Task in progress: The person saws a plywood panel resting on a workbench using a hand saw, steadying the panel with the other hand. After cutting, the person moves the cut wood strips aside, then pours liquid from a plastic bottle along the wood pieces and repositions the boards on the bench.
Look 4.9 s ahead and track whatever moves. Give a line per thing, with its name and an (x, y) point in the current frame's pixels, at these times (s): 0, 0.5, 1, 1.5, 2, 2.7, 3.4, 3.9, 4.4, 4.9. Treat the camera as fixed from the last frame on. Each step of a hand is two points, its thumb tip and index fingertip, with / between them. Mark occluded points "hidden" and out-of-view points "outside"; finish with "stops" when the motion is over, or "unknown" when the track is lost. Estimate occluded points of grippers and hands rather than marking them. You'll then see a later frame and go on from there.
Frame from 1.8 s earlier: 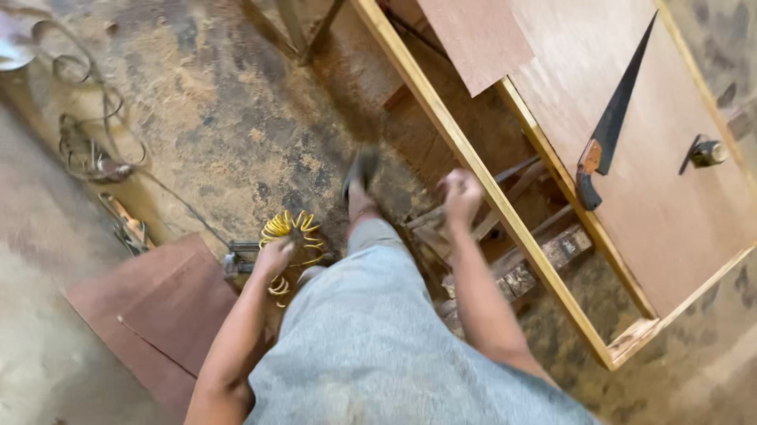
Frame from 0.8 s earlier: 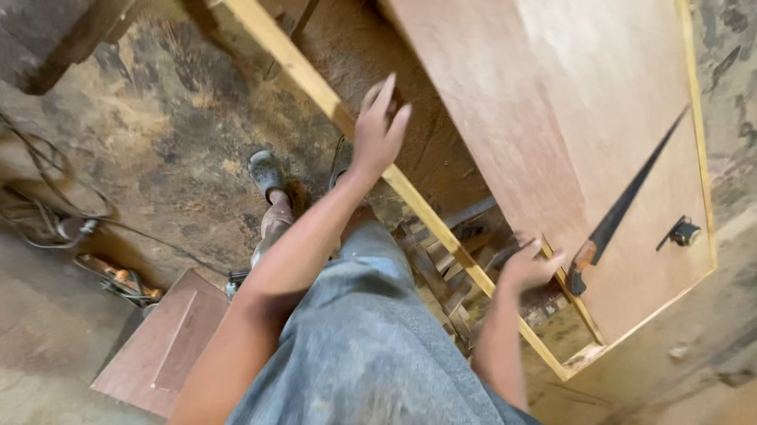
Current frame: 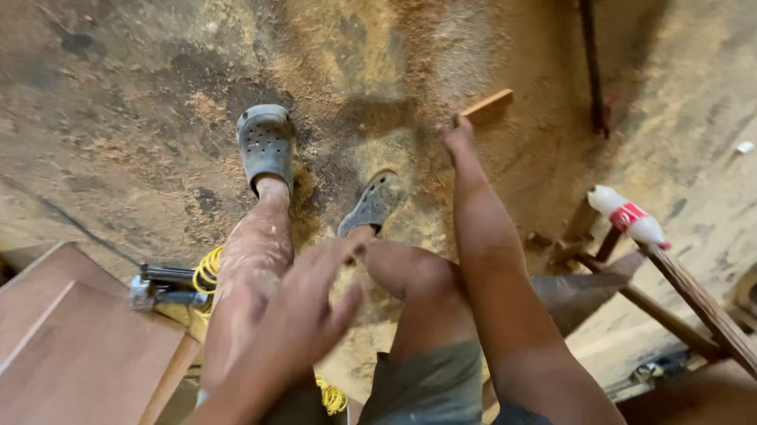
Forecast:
short wooden block: (485, 105) (469, 106) outside outside outside outside outside outside outside outside
left hand: (367, 283)/(365, 226) (370, 288)/(371, 243) (441, 267)/(428, 211) outside/(715, 294) outside/(749, 313) (750, 349)/(682, 314) (742, 349)/(692, 324) outside/(702, 325) outside outside/(721, 368)
right hand: (431, 117)/(448, 104) (452, 101)/(469, 98) (483, 411)/(474, 382) outside outside outside outside outside outside outside

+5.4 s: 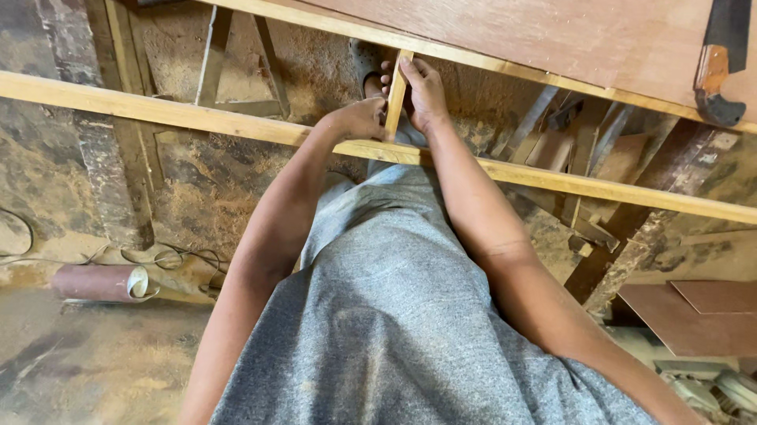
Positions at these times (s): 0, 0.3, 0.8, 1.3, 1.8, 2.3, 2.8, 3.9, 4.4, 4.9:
hand saw with orange and black handle: (725, 38) (725, 38) (725, 38) (725, 38) (725, 38) outside outside (532, 263) (528, 283) (476, 324)
long plywood strip: (455, 19) (455, 19) (455, 19) (455, 19) (455, 19) (455, 19) (455, 19) outside outside (403, 298)
left hand: (405, 143)/(405, 110) (402, 151)/(409, 109) (403, 149)/(407, 108) (406, 138)/(395, 106) (372, 153)/(369, 113) (363, 112)/(341, 90) outside outside outside (391, 183)/(397, 183)
right hand: (397, 36)/(384, 41) (392, 37)/(386, 40) (392, 29)/(382, 35) (397, 29)/(387, 39) (586, 118)/(591, 113) (694, 97)/(740, 78) (677, 101)/(683, 96) (498, 279)/(481, 288) (479, 296)/(467, 307) (452, 326)/(443, 327)

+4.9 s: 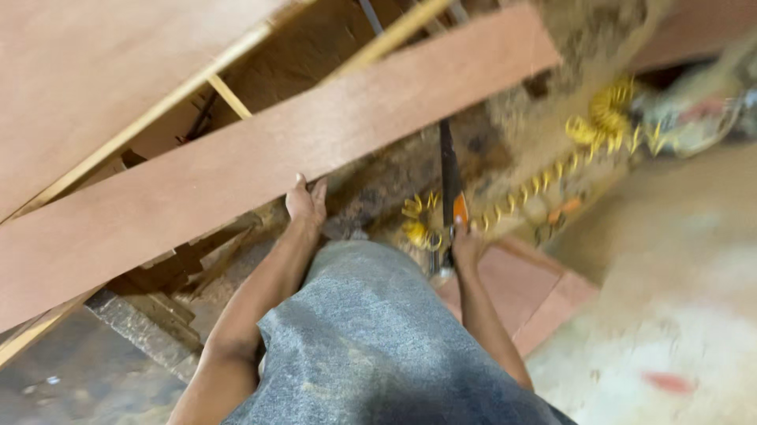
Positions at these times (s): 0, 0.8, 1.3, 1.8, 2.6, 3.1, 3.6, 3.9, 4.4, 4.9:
hand saw with orange and black handle: (451, 177) (298, 229) (683, 170) (458, 213) (386, 235) (405, 234) (419, 209) (289, 303) (590, 203) (400, 264)
long plywood strip: (260, 163) (247, 174) (269, 161) (223, 175) (175, 209) (243, 259) (244, 258) (230, 269) (248, 241) (295, 210)
left hand: (299, 166)/(310, 166) (243, 168)/(240, 145) (244, 169)/(242, 148) (221, 168)/(202, 141) (125, 259)/(135, 254) (295, 264)/(304, 261) (188, 291)/(173, 265) (191, 295)/(176, 270) (177, 293)/(165, 270) (39, 403)/outside
right hand: (459, 206)/(461, 218) (352, 253)/(364, 257) (659, 200)/(656, 208) (473, 244)/(468, 254) (401, 265)/(398, 278) (417, 263)/(411, 274) (425, 247)/(425, 257) (317, 325)/(327, 327) (575, 214)/(571, 219) (422, 288)/(422, 302)

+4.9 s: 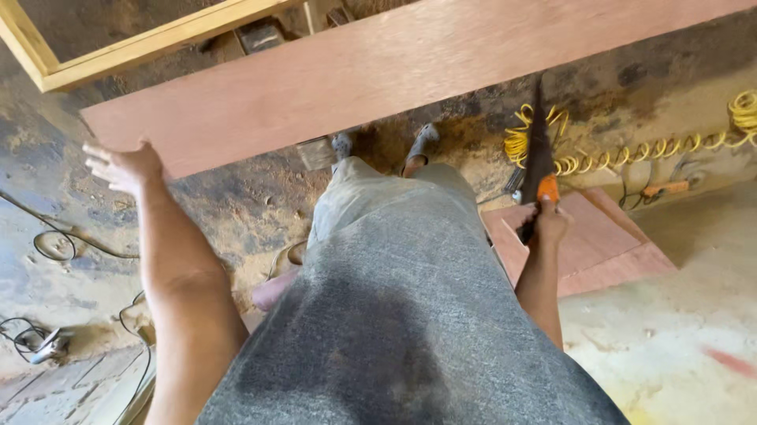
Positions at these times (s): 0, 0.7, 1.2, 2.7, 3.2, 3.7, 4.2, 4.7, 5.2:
hand saw with orange and black handle: (538, 159) (461, 162) (376, 190) (596, 135) outside outside outside outside outside
long plywood strip: (438, 53) (412, 83) (411, 61) outside stops
left hand: (143, 135)/(80, 140) (281, 127)/(274, 138) (338, 92)/(331, 102) (399, 127)/(403, 118) (549, 102)/(542, 98) outside outside outside outside
right hand: (549, 193)/(540, 207) (473, 203)/(471, 215) (404, 222)/(412, 220) (539, 199)/(516, 197) (602, 94)/(575, 84) (600, 143)/(597, 150) (659, 191)/(648, 188) outside outside

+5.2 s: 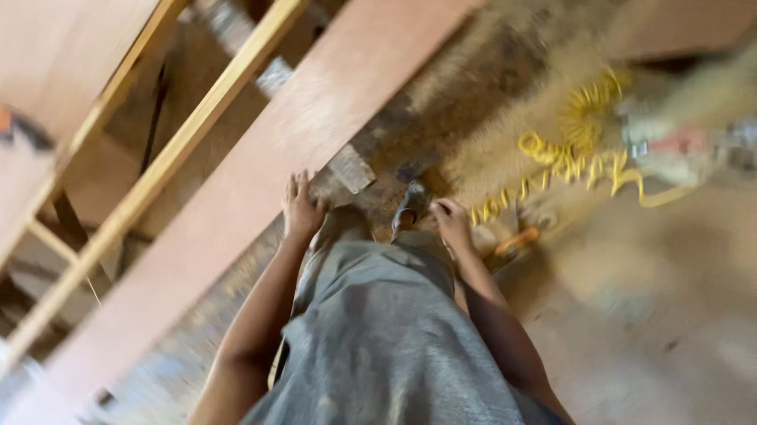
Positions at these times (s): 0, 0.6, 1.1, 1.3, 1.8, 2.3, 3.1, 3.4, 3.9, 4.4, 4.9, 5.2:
plastic Coca-Cola bottle of white glue: hidden hidden hidden hidden hidden hidden (145, 2) (145, 2) (146, 8) outside outside outside
left hand: (325, 198)/(304, 169) (374, 40)/(366, 22) outside outside outside outside outside outside outside/(150, 14) outside outside outside
right hand: (432, 203)/(430, 205) (503, 96)/(505, 98) outside outside outside outside outside outside outside outside outside outside

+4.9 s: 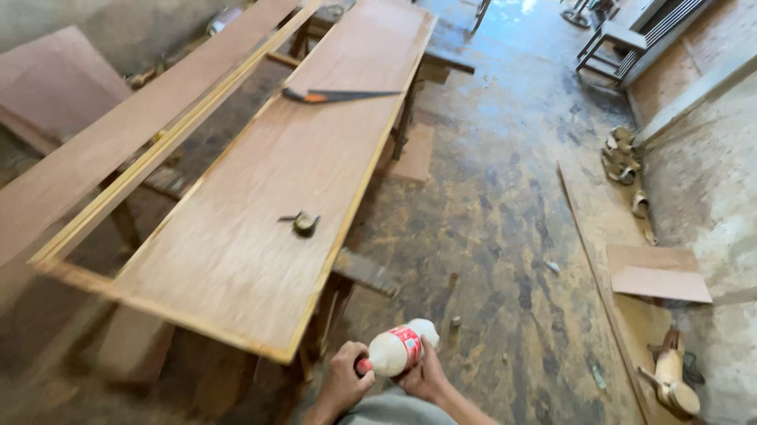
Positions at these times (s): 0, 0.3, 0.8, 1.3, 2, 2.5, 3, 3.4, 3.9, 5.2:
plastic Coca-Cola bottle of white glue: (400, 347) (255, 419) outside outside outside (54, 127) (144, 78) (192, 58) outside (372, 4)
left hand: (368, 367)/(365, 355) outside outside outside outside outside (42, 60)/(37, 65) (115, 25)/(116, 28) outside (276, 0)/(281, 8)
right hand: (424, 333)/(393, 340) (291, 368)/(258, 391) (48, 392)/outside outside outside (80, 126)/(75, 114) (151, 84)/(157, 74) (201, 62)/(205, 55) (268, 7)/(268, 6) outside/(381, 12)

